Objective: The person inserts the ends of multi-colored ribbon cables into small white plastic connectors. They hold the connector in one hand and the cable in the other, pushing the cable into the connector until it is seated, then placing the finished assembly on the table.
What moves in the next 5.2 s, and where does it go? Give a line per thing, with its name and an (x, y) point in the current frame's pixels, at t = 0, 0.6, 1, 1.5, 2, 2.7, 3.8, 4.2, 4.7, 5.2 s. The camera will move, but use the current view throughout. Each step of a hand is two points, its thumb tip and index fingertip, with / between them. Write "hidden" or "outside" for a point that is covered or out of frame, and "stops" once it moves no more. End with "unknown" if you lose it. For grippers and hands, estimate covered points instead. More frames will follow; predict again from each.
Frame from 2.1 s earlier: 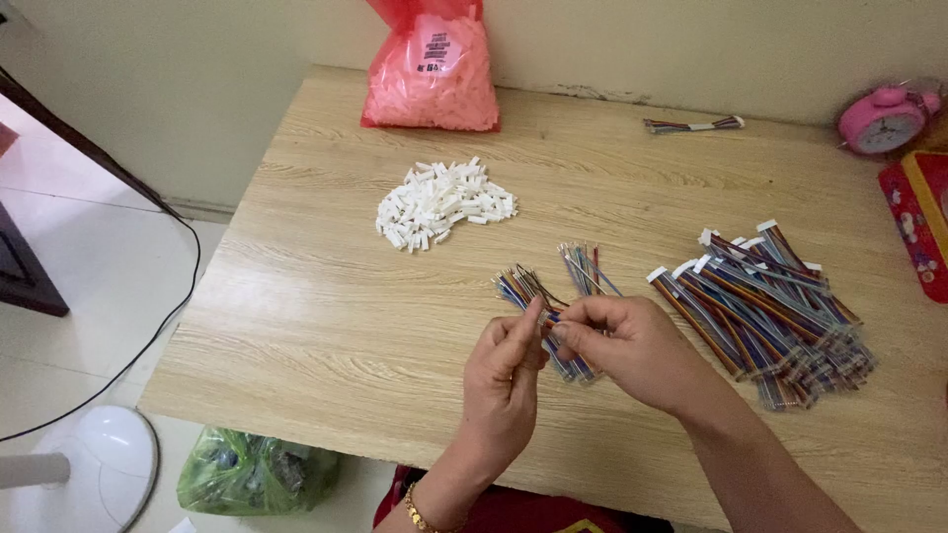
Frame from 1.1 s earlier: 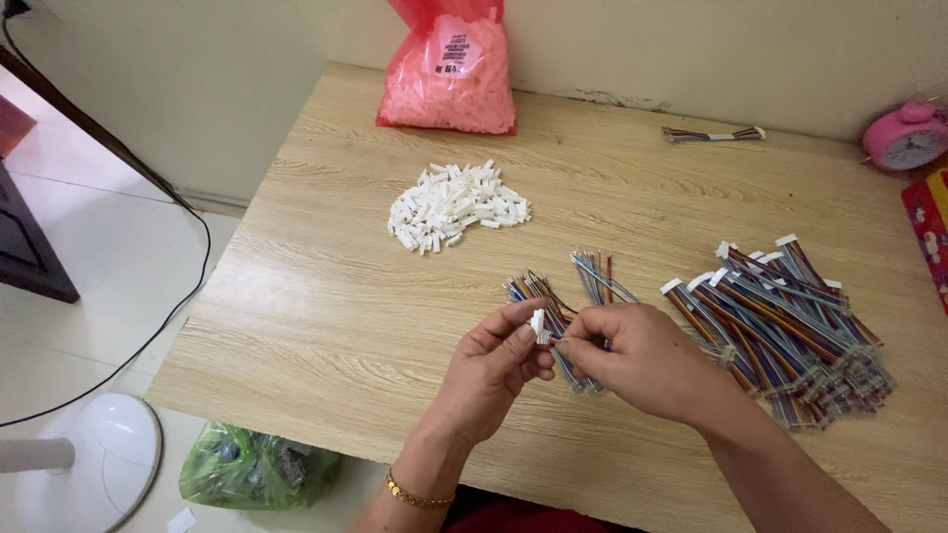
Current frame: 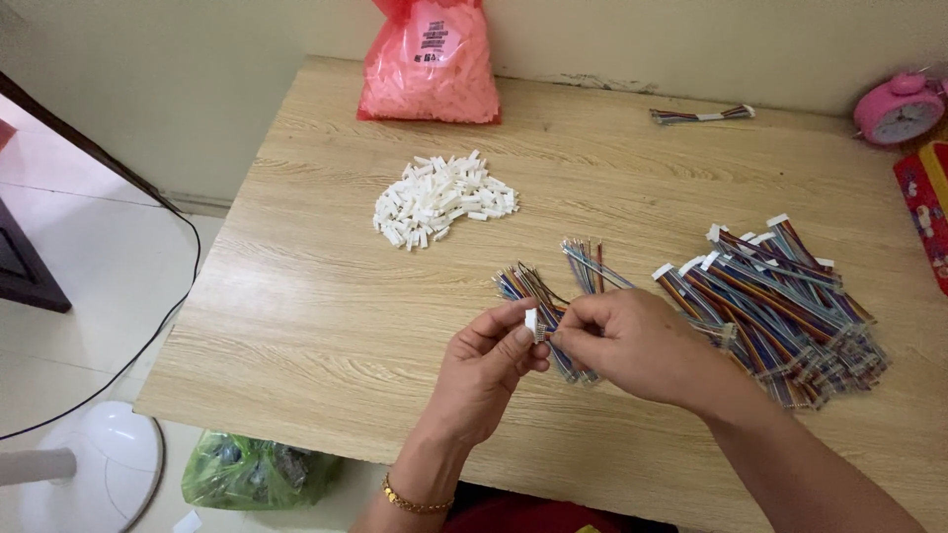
right hand: (552, 339)/(567, 349) (557, 344)/(572, 355) (564, 338)/(573, 339) (562, 332)/(568, 343) (550, 335)/(557, 332) (551, 335)/(563, 329) (557, 336)/(566, 329) (562, 336)/(574, 335) stops

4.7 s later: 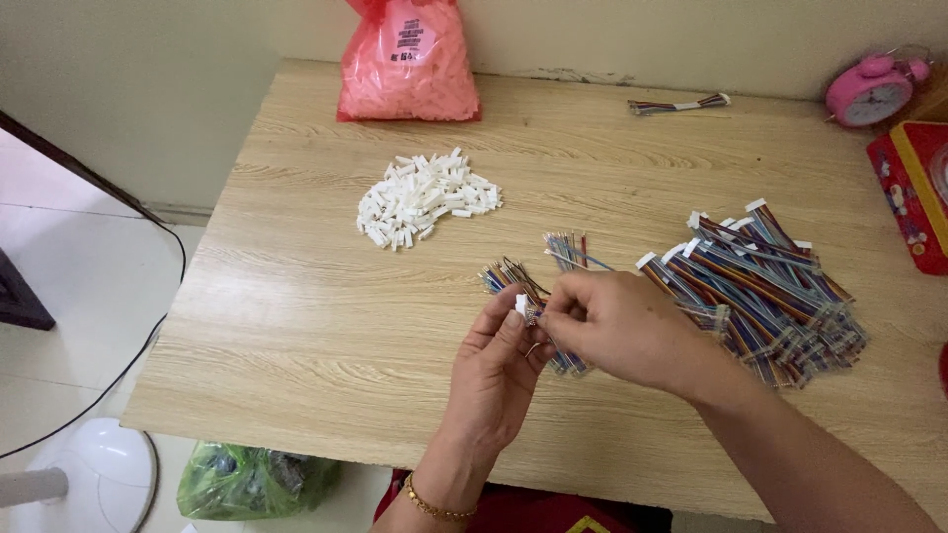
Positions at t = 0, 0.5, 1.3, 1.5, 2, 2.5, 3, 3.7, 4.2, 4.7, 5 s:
left hand: (513, 317)/(519, 291) (516, 318)/(518, 295) (521, 318)/(539, 315) (525, 318)/(540, 312) (527, 319)/(540, 311) (519, 316)/(536, 313) stops

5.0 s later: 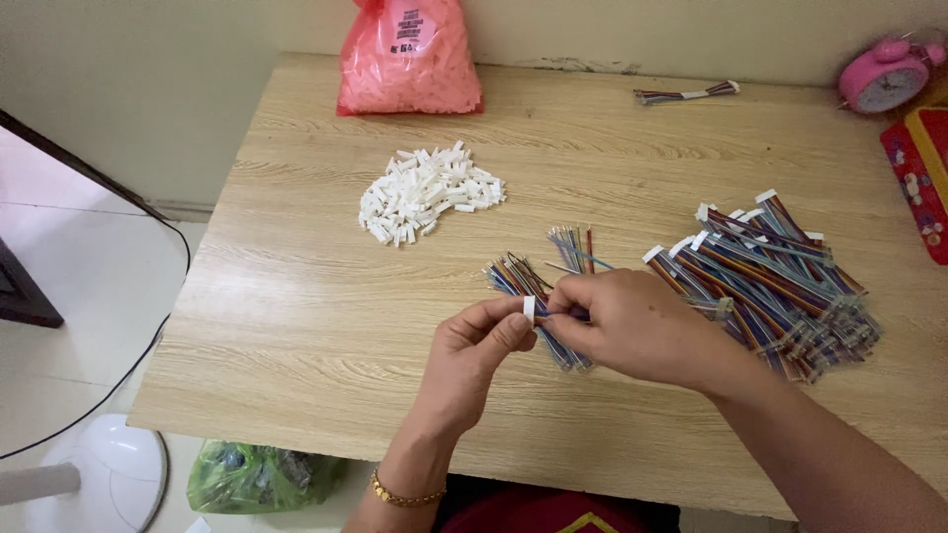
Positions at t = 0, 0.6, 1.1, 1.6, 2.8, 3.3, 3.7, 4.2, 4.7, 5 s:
small white plastic connector: (529, 308) (527, 308) (523, 308) (522, 310) (463, 294) (451, 300) (461, 307) (472, 315) (482, 323) hidden
multi-colored ribbon cable: (633, 309) (633, 317) (629, 307) (625, 311) (557, 299) (546, 295) (545, 302) (555, 310) (565, 317) (552, 321)
left hand: (521, 320)/(532, 307) (521, 320)/(531, 310) (522, 320)/(530, 312) (518, 318)/(527, 308) (460, 300)/(455, 277) (568, 303)/(564, 299) (561, 303)/(564, 297) (542, 295)/(549, 289) (487, 275)/(500, 273) (505, 283)/(517, 287)
right hand: (550, 328)/(559, 318) (543, 335)/(554, 335) (546, 324)/(552, 313) (542, 336)/(549, 327) (617, 287)/(610, 291) (583, 295)/(576, 309) (582, 303)/(581, 318) (596, 309)/(595, 321) (628, 312)/(622, 325) (612, 290)/(610, 268)

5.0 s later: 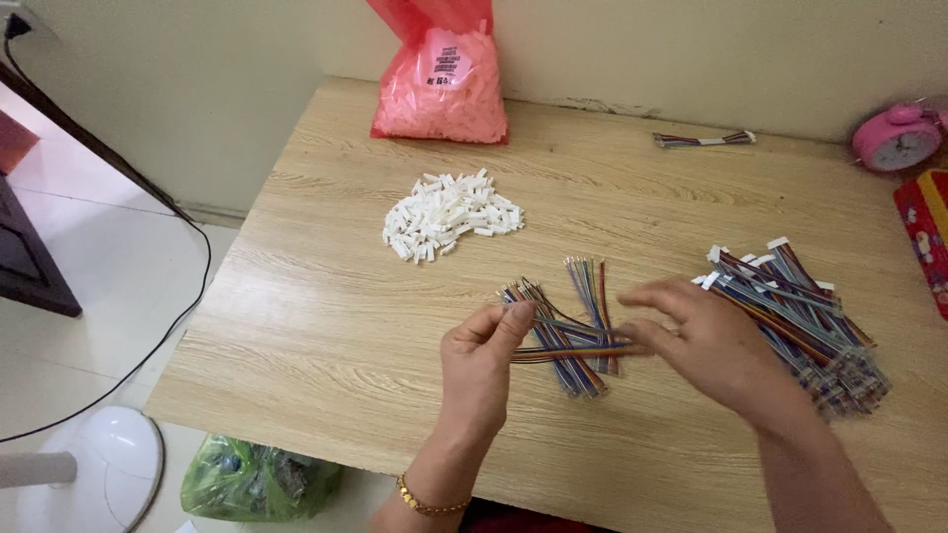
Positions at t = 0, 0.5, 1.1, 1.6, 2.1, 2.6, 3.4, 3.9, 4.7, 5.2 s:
small white plastic connector: hidden hidden hidden hidden (542, 363) (539, 353) (546, 348) (549, 346) (562, 352) (563, 356)
multi-colored ribbon cable: (569, 349) (572, 355) (586, 372) (602, 378) (607, 378) (609, 370) (620, 368) (637, 370) (648, 371) (645, 381)
left hand: (526, 309)/(537, 314) (549, 319)/(561, 319) (542, 323)/(551, 332) (534, 343)/(555, 316) (531, 343)/(534, 329) (529, 339)/(539, 360) (530, 333)/(550, 349) (534, 336)/(555, 345) (555, 348)/(565, 355) (547, 344)/(559, 353)
right hand: (629, 325)/(628, 303) (567, 330)/(562, 335) (574, 338)/(571, 345) (576, 337)/(572, 345) (581, 337)/(579, 348) (578, 347)/(583, 357) (571, 349)/(579, 357) (569, 354)/(583, 355) stops

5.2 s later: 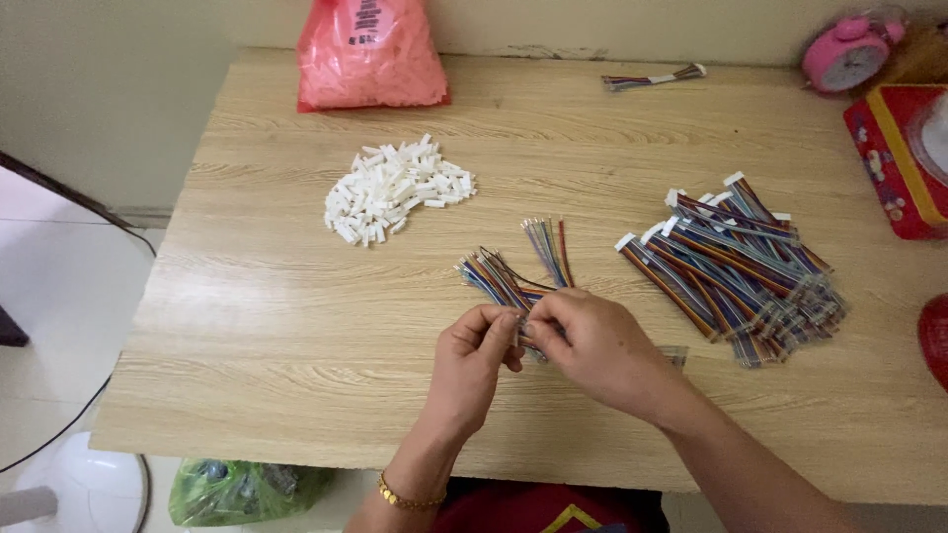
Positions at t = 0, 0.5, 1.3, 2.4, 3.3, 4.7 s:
small white plastic connector: (518, 330) (639, 251) (638, 225) stops
multi-colored ribbon cable: (603, 345) (705, 286) (700, 267) stops
multi-colored ribbon cable: (557, 266) (557, 266) (564, 268) (501, 291) (481, 301) (509, 291)
left hand: (508, 318)/(522, 324) (480, 318)/(486, 301) (483, 338)/(490, 323) (529, 334)/(536, 328) (523, 308)/(547, 307) (559, 315)/(570, 321)
right hand: (535, 330)/(542, 328) (650, 256)/(659, 262) (567, 327)/(591, 329) (561, 338)/(537, 346) (558, 342)/(561, 356) (584, 326)/(584, 338)

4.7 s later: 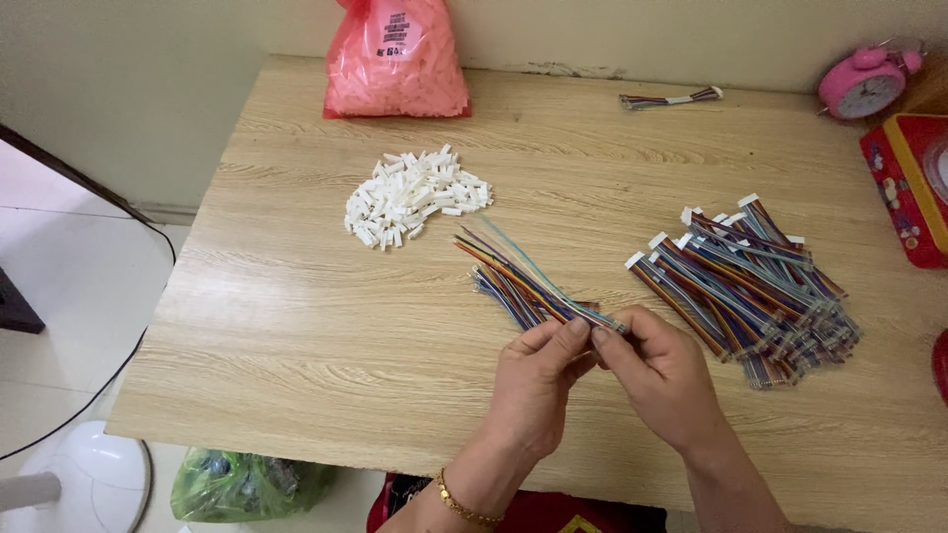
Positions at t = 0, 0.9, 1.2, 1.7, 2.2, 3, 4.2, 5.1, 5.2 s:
multi-colored ribbon cable: (545, 293) (550, 297) (550, 298) (552, 302) (564, 304) (564, 305) (564, 303) (600, 299) (601, 299)
left hand: (575, 324)/(586, 331) (573, 321)/(588, 330) (575, 321)/(594, 311) (571, 317)/(590, 314) (525, 288)/(545, 284) (533, 295)/(550, 299) (542, 301)/(560, 306) (532, 289)/(547, 281) (533, 290)/(549, 284)
right hand: (599, 336)/(599, 348) (611, 339)/(610, 350) (612, 343)/(611, 351) (613, 346)/(611, 349) (626, 339)/(623, 346) (621, 339)/(618, 343) (630, 340)/(627, 348) (557, 304)/(543, 291) (555, 303)/(543, 298)

